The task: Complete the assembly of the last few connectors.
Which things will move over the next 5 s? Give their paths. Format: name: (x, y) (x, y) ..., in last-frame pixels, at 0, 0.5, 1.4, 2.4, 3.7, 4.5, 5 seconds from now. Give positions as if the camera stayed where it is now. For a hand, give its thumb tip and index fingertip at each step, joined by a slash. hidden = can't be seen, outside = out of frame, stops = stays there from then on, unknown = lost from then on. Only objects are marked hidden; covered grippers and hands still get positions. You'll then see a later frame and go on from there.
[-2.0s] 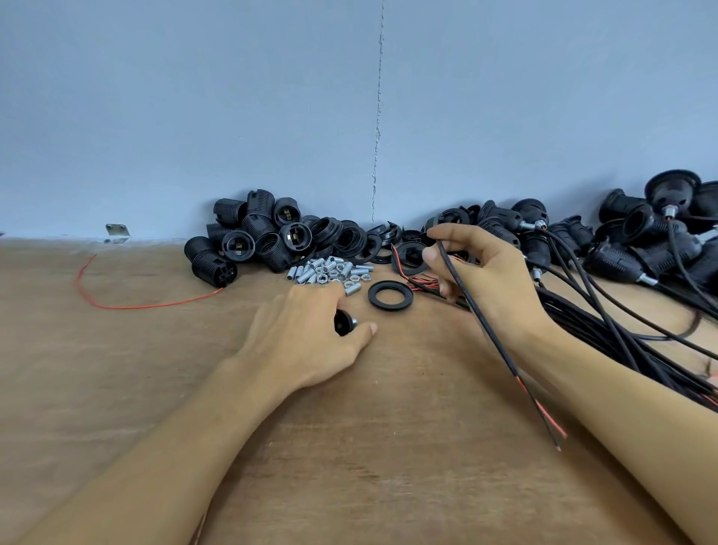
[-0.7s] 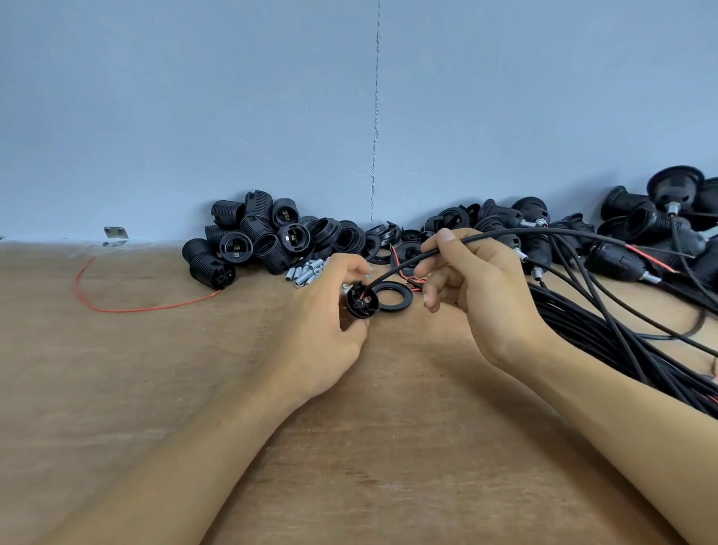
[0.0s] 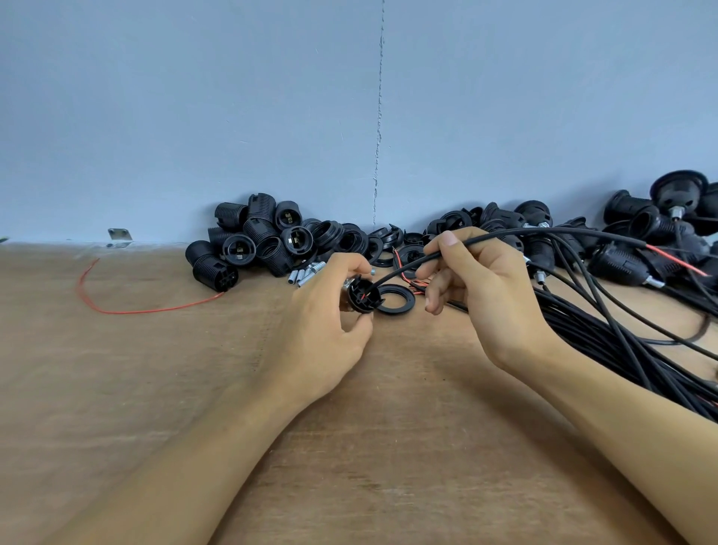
black cable with red and black leads: (527, 230) (527, 231) (375, 268) (478, 320) (517, 328) (492, 323) (496, 323)
black socket cap with metal stem: (363, 294) (371, 295) (381, 286) (397, 284) (386, 297) (376, 313) (376, 314)
left hand: (366, 315)/(375, 268) (388, 309)/(387, 274) (394, 279)/(388, 265) (403, 286)/(382, 261) (358, 275)/(353, 271) (308, 260)/(309, 243) (311, 249)/(295, 245)
right hand: (446, 235)/(428, 255) (427, 242)/(417, 270) (399, 267)/(386, 266) (464, 291)/(464, 277) (375, 309)/(370, 286) (360, 327)/(361, 298) (360, 327)/(359, 298)

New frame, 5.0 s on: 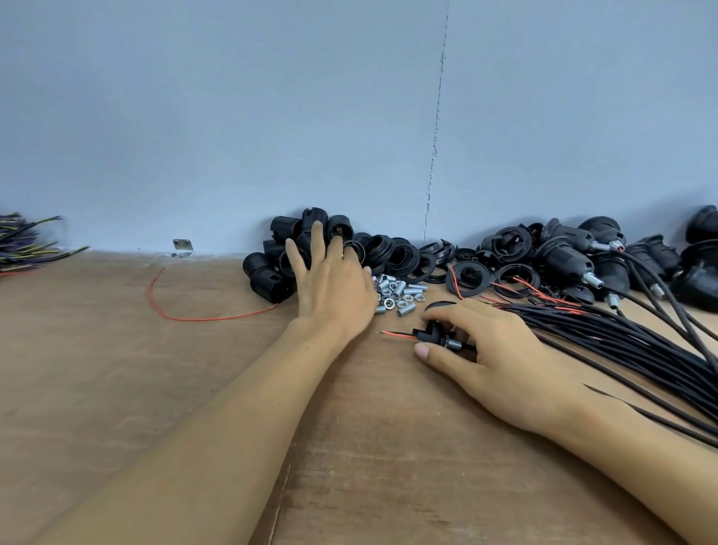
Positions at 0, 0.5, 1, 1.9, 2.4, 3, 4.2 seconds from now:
black cable with red and black leads: (572, 353) (574, 353) (610, 373) (631, 382) (627, 387) (629, 390) (621, 378)
black socket cap with metal stem: (434, 335) (435, 334) (480, 299) (491, 314) (504, 328) (498, 334) (496, 347)
black threaded socket body: (353, 249) (357, 242) (414, 254) (427, 317) (422, 321) (428, 325) (426, 333)
left hand: (363, 264)/(346, 259) (361, 257)/(348, 237) (425, 262)/(412, 256) (430, 339)/(430, 293) (420, 337)/(427, 296) (424, 340)/(433, 303) (434, 347)/(436, 310)
right hand: (419, 347)/(415, 317) (418, 345)/(416, 316) (469, 300)/(455, 286) (464, 313)/(457, 303) (455, 320)/(461, 326) (451, 325)/(460, 334) (453, 332)/(457, 334)

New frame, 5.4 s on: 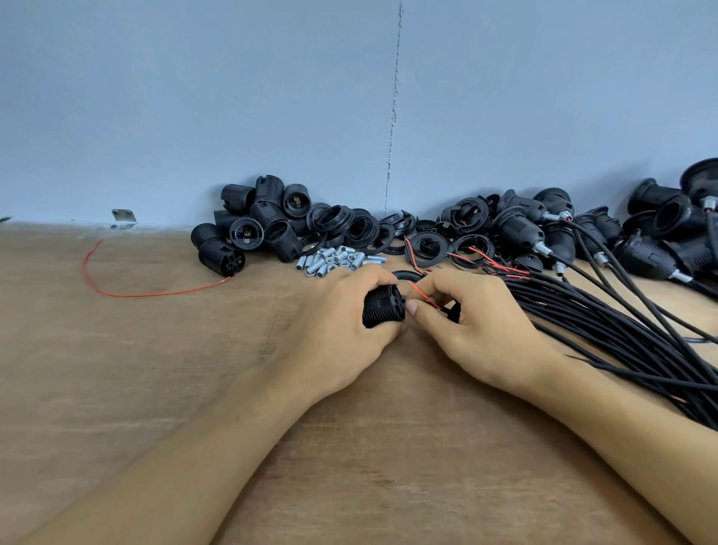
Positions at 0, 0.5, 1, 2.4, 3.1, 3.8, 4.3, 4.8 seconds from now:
black socket cap with metal stem: (453, 312) (453, 314) (442, 323) (444, 334) (445, 336) hidden hidden hidden
left hand: (404, 319)/(398, 285) (400, 318)/(394, 287) (394, 307)/(385, 276) (387, 320)/(406, 285) (397, 303)/(388, 272) (389, 309)/(399, 276) (378, 307)/(395, 276) (378, 316)/(406, 287)
right hand: (409, 303)/(407, 310) (409, 304)/(407, 311) (410, 289)/(411, 291) (407, 299)/(417, 312) (405, 292)/(412, 308) (404, 296)/(415, 312) (404, 297)/(402, 299) (411, 300)/(410, 304)

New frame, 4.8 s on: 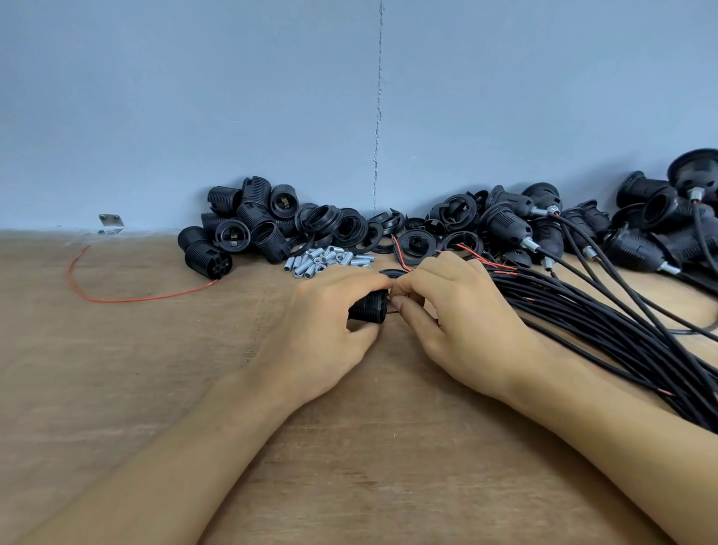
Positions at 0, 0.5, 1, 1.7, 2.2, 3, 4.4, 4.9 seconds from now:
black cable with red and black leads: (559, 340) (556, 341) (558, 344) (558, 343) (562, 342) (546, 361) (449, 320) hidden
black socket cap with metal stem: hidden hidden hidden hidden hidden (422, 297) (407, 296) (406, 282)
black threaded socket body: (368, 306) (371, 306) (372, 307) (371, 312) (372, 309) (376, 282) (377, 295) (379, 283)
left hand: (365, 316)/(391, 286) (378, 318)/(391, 275) (388, 322)/(390, 286) (393, 333)/(416, 292) (394, 329)/(399, 276) (387, 293)/(382, 261) (384, 277)/(391, 284) (380, 255)/(381, 287)
right hand: (397, 299)/(396, 303) (396, 298)/(398, 304) (403, 300)/(403, 307) (403, 301)/(404, 309) (399, 296)/(401, 305) (414, 317)/(397, 290) (404, 315)/(388, 288) (399, 293)/(383, 257)

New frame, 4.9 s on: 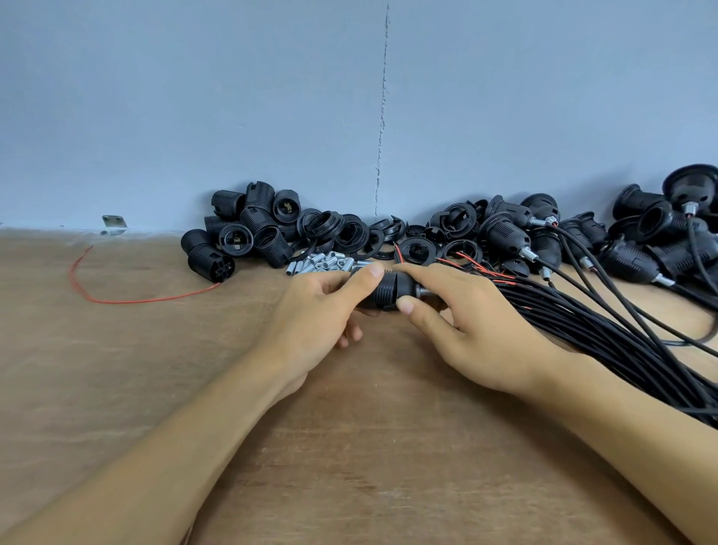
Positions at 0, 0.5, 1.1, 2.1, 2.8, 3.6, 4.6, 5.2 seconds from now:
black cable with red and black leads: hidden hidden hidden (539, 343) (509, 323) hidden (457, 312) (533, 388)
black socket cap with metal stem: (406, 289) (397, 315) (397, 313) (407, 303) (383, 313) (438, 272) (420, 294) (434, 283)
black threaded socket body: (380, 289) (376, 308) (379, 305) (382, 298) (356, 309) (419, 257) (390, 290) (408, 267)
black plastic shade ring: (391, 282) (391, 282) (391, 282) (391, 282) (391, 282) (386, 292) (367, 289) (391, 258)
left hand: (382, 262)/(382, 293) (370, 257)/(365, 305) (356, 268)/(349, 303) (312, 268)/(311, 257) (303, 266)/(302, 246) (382, 283)/(378, 293) (365, 270)/(377, 268) (374, 292)/(387, 261)
right hand: (400, 300)/(384, 264) (379, 324)/(365, 302) (374, 324)/(369, 310) (381, 322)/(385, 282) (358, 330)/(361, 295) (416, 270)/(421, 258) (397, 316)/(391, 267) (428, 252)/(414, 274)

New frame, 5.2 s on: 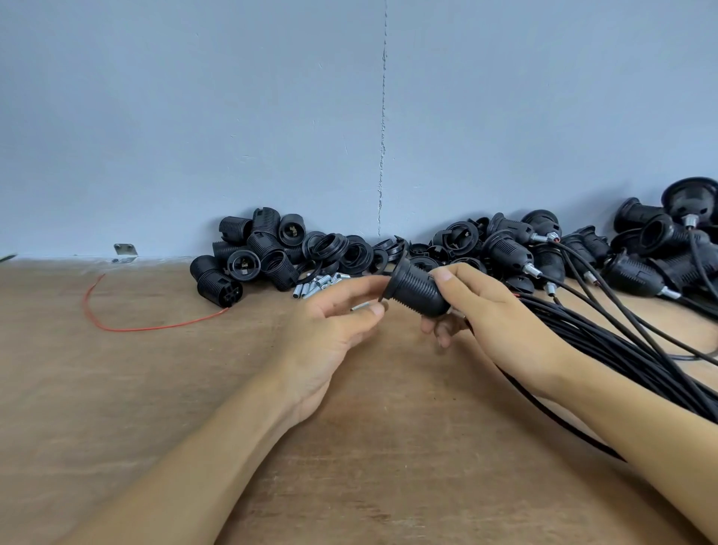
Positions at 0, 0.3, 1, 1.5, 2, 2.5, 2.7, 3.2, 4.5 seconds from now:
black cable with red and black leads: (544, 409) (552, 419) (549, 408) (548, 415) (550, 412) (555, 410) (567, 412) (624, 319) (641, 319)
black socket cap with metal stem: (440, 303) (429, 317) (452, 286) (444, 293) (434, 302) (456, 275) (450, 275) (431, 243) (540, 231)
black threaded socket body: (413, 289) (403, 310) (427, 272) (421, 283) (408, 294) (433, 264) (423, 265) (407, 243) (518, 221)
black plastic shade ring: (396, 279) (382, 305) (412, 263) (404, 279) (391, 289) (421, 257) (408, 261) (390, 243) (508, 215)
left hand: (380, 314)/(392, 284) (360, 342)/(381, 272) (376, 315)/(379, 254) (362, 260)/(387, 250) (367, 258)/(416, 272) (362, 279)/(384, 299) (372, 288)/(394, 317) (377, 289)/(397, 323) (392, 316)/(402, 332)
right hand: (432, 273)/(420, 295) (418, 295)/(411, 305) (447, 261)/(434, 272) (440, 270)/(434, 280) (424, 287)/(421, 290) (454, 256)/(449, 261) (438, 264)/(437, 253) (406, 233)/(423, 222) (424, 255)/(426, 229)

